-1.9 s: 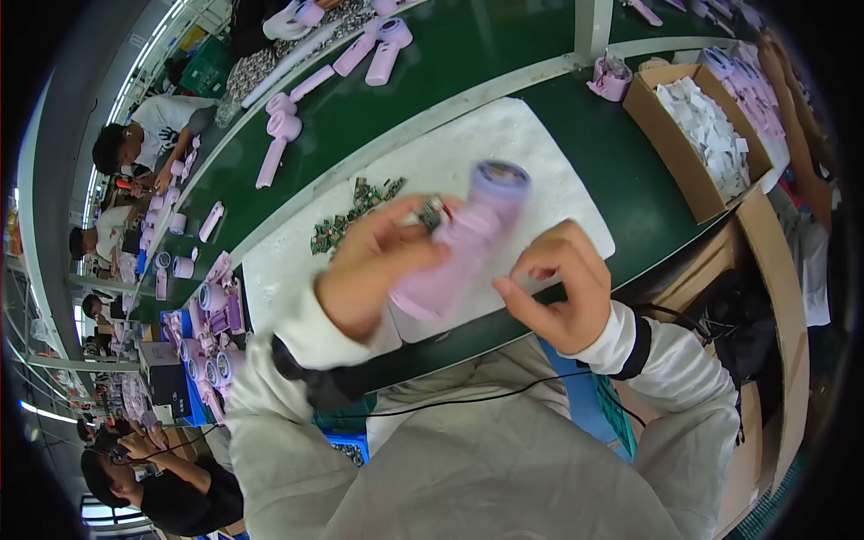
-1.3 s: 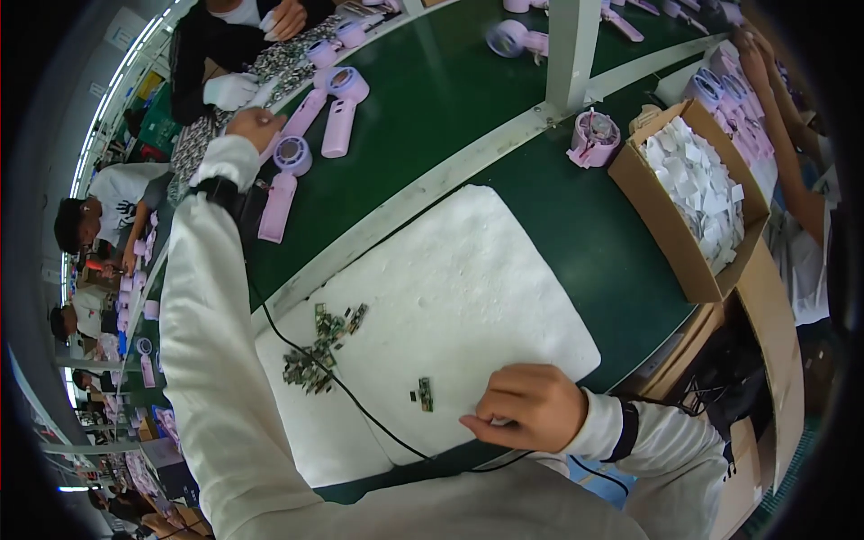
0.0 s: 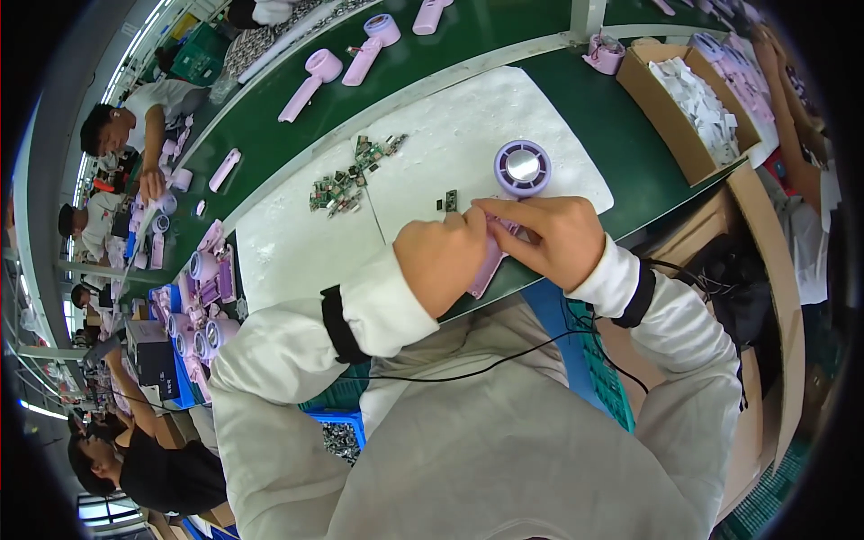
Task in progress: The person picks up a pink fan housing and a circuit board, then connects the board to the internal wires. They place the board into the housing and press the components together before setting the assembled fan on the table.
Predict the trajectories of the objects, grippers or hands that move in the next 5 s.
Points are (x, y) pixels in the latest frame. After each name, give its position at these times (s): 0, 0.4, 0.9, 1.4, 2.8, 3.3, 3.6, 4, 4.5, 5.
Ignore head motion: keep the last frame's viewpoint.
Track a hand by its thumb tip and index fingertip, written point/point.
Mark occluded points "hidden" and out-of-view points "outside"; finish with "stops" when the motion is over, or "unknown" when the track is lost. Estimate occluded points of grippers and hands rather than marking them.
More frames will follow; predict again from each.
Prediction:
pink fan housing: (506, 213) (514, 221) (510, 219) (512, 220) (519, 215) (522, 211) (515, 210) (524, 207) (521, 210) (515, 217)
small green circuit board: (450, 202) (450, 202) (444, 202) (445, 243) (484, 217) (488, 211) (482, 211) (480, 204) (489, 196) (492, 205)
left hand: (477, 235)/(460, 228) (467, 258)/(452, 252) (446, 215)/(441, 190) (440, 262)/(447, 244) (473, 224)/(488, 209) (480, 220)/(493, 206) (481, 217)/(493, 201) (482, 211)/(493, 196) (478, 218)/(494, 192) (473, 233)/(490, 205)
right hand: (501, 233)/(486, 205) (506, 239)/(499, 222) (503, 236)/(495, 222) (505, 234)/(496, 222) (515, 226)/(508, 212) (515, 227)/(511, 208) (513, 242)/(502, 217) (526, 213)/(522, 195) (518, 213)/(515, 199) (516, 228)/(511, 212)

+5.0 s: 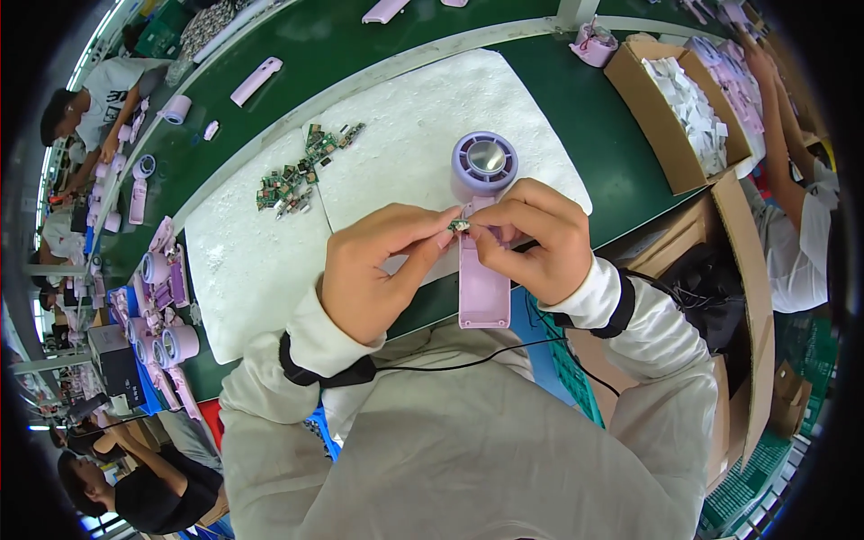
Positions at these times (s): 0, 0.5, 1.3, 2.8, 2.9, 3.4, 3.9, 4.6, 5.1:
pink fan housing: (483, 224) (476, 265) (467, 264) outside stops
small green circuit board: (459, 225) (449, 272) (447, 268) (367, 5) stops
pink fan housing: (175, 109) (175, 109) (175, 109) (175, 109) (175, 109) (203, 41) (196, 53) (446, 209) (445, 199)
left hand: (436, 245)/(456, 215) (426, 285)/(434, 253) (434, 285)/(435, 242) (229, 115)/(228, 102) (215, 115)/(215, 100) (222, 89)/(221, 65) (230, 94)/(222, 85) (429, 181)/(438, 170) (421, 240)/(403, 227)
right hand: (484, 239)/(480, 223) (471, 267)/(463, 256) (467, 270)/(464, 256) (466, 262)/(462, 254) (468, 265)/(465, 255) (468, 289)/(470, 261) (463, 279)/(465, 255) (466, 249)/(451, 190) (442, 230)/(424, 196)

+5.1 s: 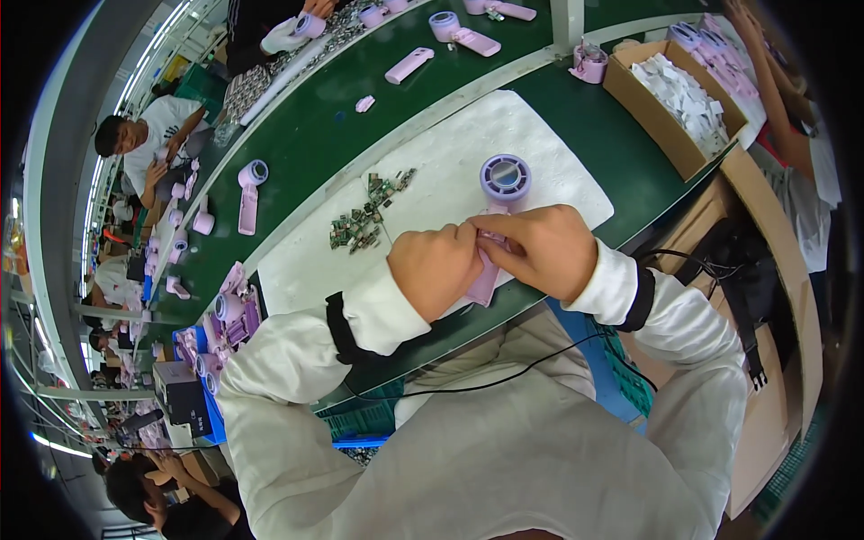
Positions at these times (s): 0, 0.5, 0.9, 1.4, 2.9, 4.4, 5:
pink fan housing: (495, 223) (490, 240) (475, 247) (457, 251) (300, 432) (214, 379) (214, 379)
left hand: (480, 260)/(464, 251) (462, 267)/(449, 259) (470, 261)/(471, 245) (437, 269)/(449, 249) (312, 445)/(314, 441) (352, 289)/(337, 247) (371, 221)/(374, 195)
right hand: (497, 248)/(478, 221) (493, 252)/(481, 225) (503, 240)/(491, 206) (498, 251)/(497, 184) (532, 270)/(508, 234) (511, 290)/(495, 263) (507, 295)/(492, 270)

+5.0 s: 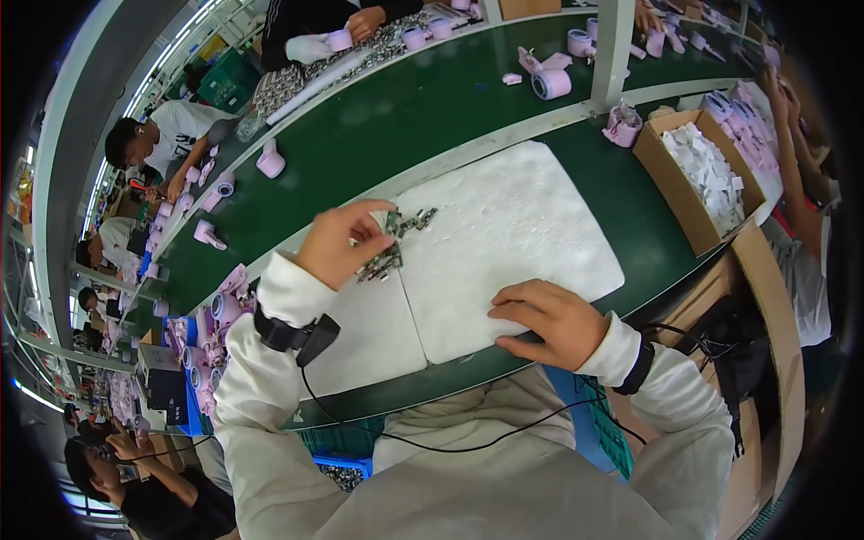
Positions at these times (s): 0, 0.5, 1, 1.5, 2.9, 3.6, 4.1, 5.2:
pink fan housing with purple batteries: (270, 161) (270, 161) (270, 161) (285, 156) (461, 304) (464, 297) (472, 290) (477, 289)
small green circuit board: (362, 240) (315, 206) (329, 192) hidden (379, 196) (428, 286) hidden (429, 294)
green circuit board with wires: hidden hidden hidden hidden (453, 312) (480, 295) (525, 289) (522, 293)
left hand: (384, 247)/(391, 222) (245, 183)/(256, 174) (323, 193)/(325, 180) (279, 125)/(270, 126) (369, 199)/(369, 177) (424, 292)/(441, 273) (473, 321)/(487, 300) (458, 295)/(461, 281)
right hand: (508, 342)/(497, 316) (517, 344)/(505, 317) (520, 350)/(509, 324) (521, 357)/(512, 336) (509, 322)/(519, 310) (501, 316)/(515, 295) (528, 311)/(521, 290) (529, 315)/(520, 295)

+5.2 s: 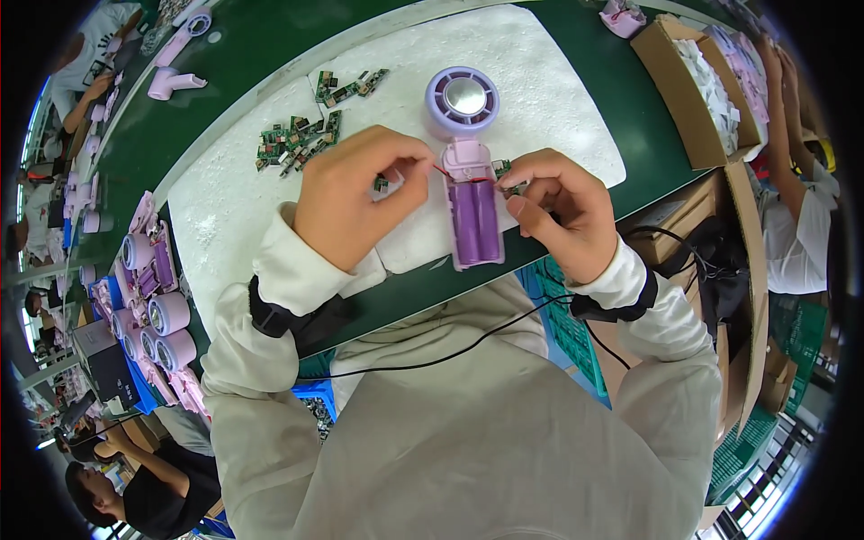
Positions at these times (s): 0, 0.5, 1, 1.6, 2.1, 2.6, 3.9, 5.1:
pink fan housing with purple batteries: (468, 169) (458, 162) (475, 163) (473, 156) (498, 156) (481, 177) (501, 140) (502, 144)
green circuit board with wires: (509, 178) (501, 180) (516, 183) (520, 175) (515, 152) (499, 181) hidden (523, 136)
left hand: (421, 180)/(425, 161) (430, 181)/(429, 159) (453, 183)/(449, 170) (458, 181)/(452, 166) (493, 180)/(482, 165) (477, 192)/(476, 184) (501, 191)/(520, 167) (500, 176)/(494, 159)
right hand: (516, 207)/(506, 180) (517, 208)/(503, 186) (529, 204)/(522, 187) (532, 194)/(524, 179) (535, 154)/(526, 139) (507, 193)/(486, 165) (539, 146)/(531, 130) (532, 146)/(535, 141)

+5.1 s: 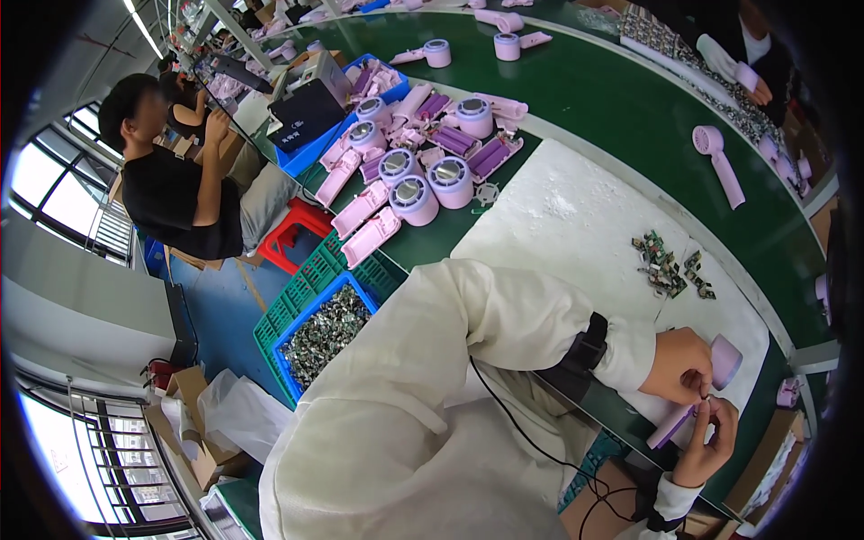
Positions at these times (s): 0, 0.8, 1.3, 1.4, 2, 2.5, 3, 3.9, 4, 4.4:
green circuit board with wires: (707, 398) (690, 403) (687, 397) (687, 398) (685, 395) (703, 383) (698, 392) (692, 409) stops
left hand: (689, 405)/(694, 394) (679, 407)/(689, 395) (680, 395)/(686, 386) (679, 395)/(685, 386) (680, 393)/(688, 382) (683, 388)/(692, 378) (687, 390)/(693, 379) (677, 397)/(690, 392) stops
right hand: (703, 406)/(707, 406) (689, 410)/(693, 406) (681, 403)/(696, 385) (679, 408)/(699, 385) (681, 414)/(691, 397) (691, 414)/(704, 393) (686, 409)/(704, 393) (678, 421)/(699, 407) stops

